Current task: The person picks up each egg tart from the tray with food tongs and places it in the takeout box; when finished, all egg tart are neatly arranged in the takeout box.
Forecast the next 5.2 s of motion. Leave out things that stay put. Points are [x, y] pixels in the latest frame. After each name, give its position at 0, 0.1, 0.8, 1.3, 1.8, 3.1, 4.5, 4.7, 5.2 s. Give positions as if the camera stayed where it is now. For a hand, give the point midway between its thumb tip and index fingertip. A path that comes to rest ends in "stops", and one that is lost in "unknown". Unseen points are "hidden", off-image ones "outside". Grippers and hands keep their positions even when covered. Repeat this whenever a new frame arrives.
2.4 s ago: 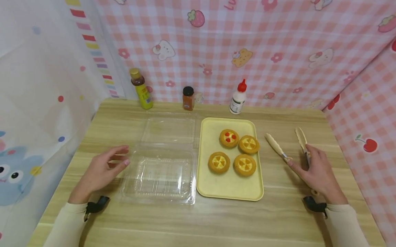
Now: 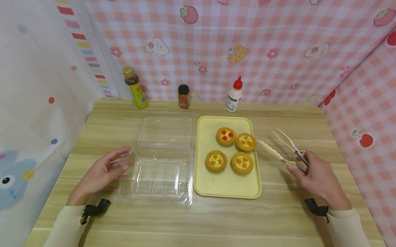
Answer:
cream-tipped metal food tongs: [290, 156] [287, 156] [277, 170] [274, 174] [271, 173] [253, 162] [179, 171] [174, 173] [168, 176]
egg tart with yellow fruit: [242, 163] [242, 163] [242, 163] [242, 163] [243, 163] [224, 154] [151, 176] [147, 179] [142, 183]
right hand: [287, 162] [285, 162] [275, 175] [273, 177] [270, 176] [254, 165] [185, 169] [182, 171] [175, 174]

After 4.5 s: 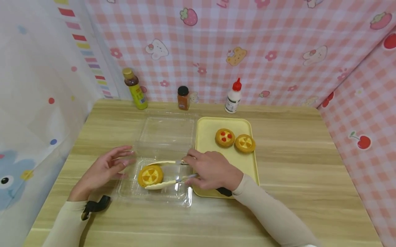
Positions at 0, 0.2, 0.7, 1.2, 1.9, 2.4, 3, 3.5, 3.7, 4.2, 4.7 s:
cream-tipped metal food tongs: [178, 172] [173, 174] [167, 177] [164, 177] [167, 172] [187, 164] [224, 159] [240, 164] [240, 166] [241, 167] [242, 164]
egg tart with yellow fruit: [150, 176] [146, 179] [141, 183] stops
right hand: [184, 170] [181, 172] [174, 175] [173, 176] [174, 170] [193, 163] [225, 161] [241, 164] [242, 166] [244, 168] [245, 166]

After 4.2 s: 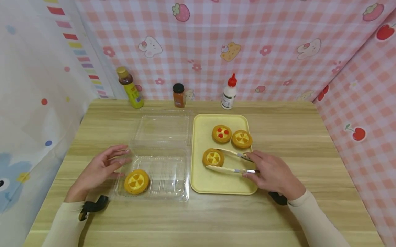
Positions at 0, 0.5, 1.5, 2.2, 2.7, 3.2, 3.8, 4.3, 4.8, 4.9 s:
cream-tipped metal food tongs: [238, 163] [239, 160] [215, 151] [185, 155] [179, 159] [176, 160] [178, 159] [187, 152] [210, 147] [218, 145]
egg tart with yellow fruit: [213, 158] [214, 154] [187, 148] [158, 157] [154, 161] stops
right hand: [241, 164] [242, 162] [219, 153] [190, 154] [183, 158] [181, 160] [184, 159] [192, 153] [215, 149] [222, 148]

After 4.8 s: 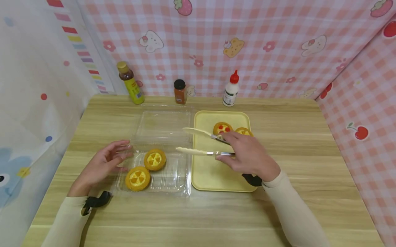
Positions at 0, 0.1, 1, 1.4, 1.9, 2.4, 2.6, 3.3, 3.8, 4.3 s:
cream-tipped metal food tongs: [212, 145] [219, 143] [261, 142] [265, 146] [266, 148] [267, 148] [268, 147] [255, 147] [235, 147] [211, 153]
egg tart with yellow fruit: [244, 132] [244, 132] [244, 132] [244, 132] [244, 132] [244, 136] [245, 136] [230, 136] [208, 139] [183, 149]
right hand: [216, 147] [223, 146] [260, 145] [266, 150] [266, 152] [267, 152] [268, 152] [256, 150] [237, 150] [215, 155]

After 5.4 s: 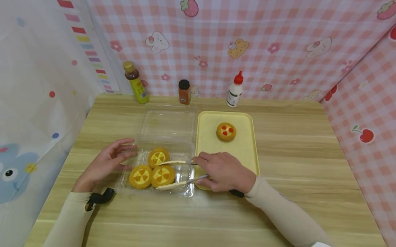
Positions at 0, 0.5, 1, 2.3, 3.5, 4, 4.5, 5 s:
cream-tipped metal food tongs: [189, 172] [187, 170] [191, 163] [248, 138] [247, 140] [237, 140] [221, 145] [203, 151]
egg tart with red strawberries: [226, 132] [226, 132] [226, 132] [226, 132] [224, 129] [212, 130] [194, 139] [177, 147]
right hand: [194, 169] [193, 167] [197, 162] [250, 140] [249, 141] [239, 142] [225, 148] [208, 152]

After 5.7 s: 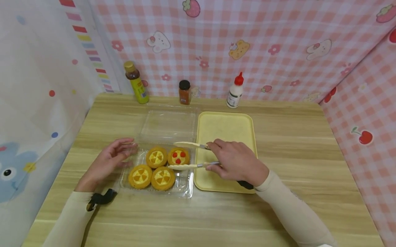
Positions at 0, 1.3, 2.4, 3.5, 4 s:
cream-tipped metal food tongs: [201, 156] [215, 146] [275, 137] [292, 141] [290, 143]
right hand: [206, 156] [220, 150] [274, 144] [287, 149] [287, 147]

